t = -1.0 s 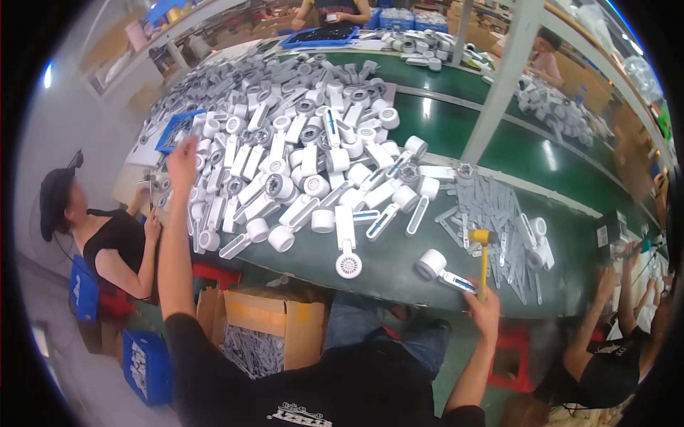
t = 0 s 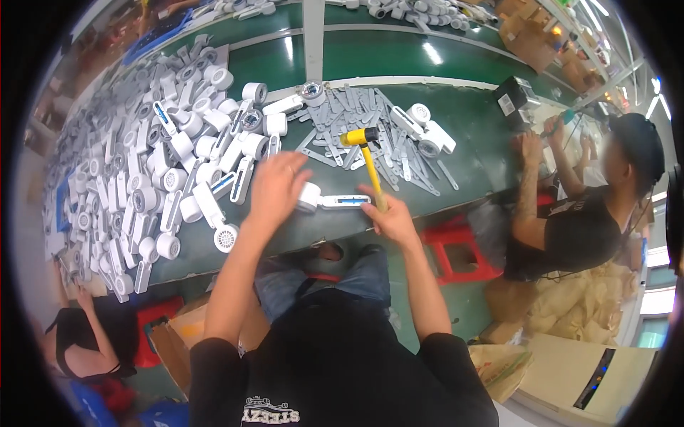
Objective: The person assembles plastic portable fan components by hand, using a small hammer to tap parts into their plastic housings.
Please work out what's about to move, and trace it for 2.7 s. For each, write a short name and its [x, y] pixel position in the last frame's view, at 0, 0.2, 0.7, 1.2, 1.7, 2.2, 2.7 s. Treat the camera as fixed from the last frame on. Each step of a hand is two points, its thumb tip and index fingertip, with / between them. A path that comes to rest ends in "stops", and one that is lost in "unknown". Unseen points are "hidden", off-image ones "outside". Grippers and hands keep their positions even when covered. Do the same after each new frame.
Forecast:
small yellow hammer: [369, 162] [379, 158] [380, 153] [350, 156] [345, 153] [366, 152] [383, 212]
grey plastic cover strip: [320, 158] [317, 156] [344, 199] [338, 200] [346, 198] [346, 193] [352, 195]
left hand: [306, 176]/[304, 159] [303, 151]/[308, 141] [334, 194]/[333, 193] [326, 208]/[329, 173] [331, 207]/[332, 197] [333, 199]/[346, 191] [332, 200]/[344, 193]
right hand: [361, 208]/[360, 191] [363, 201]/[361, 188] [358, 203]/[356, 189] [354, 200]/[351, 194] [355, 197]/[356, 190] [355, 192]/[357, 192] [389, 260]/[394, 235]

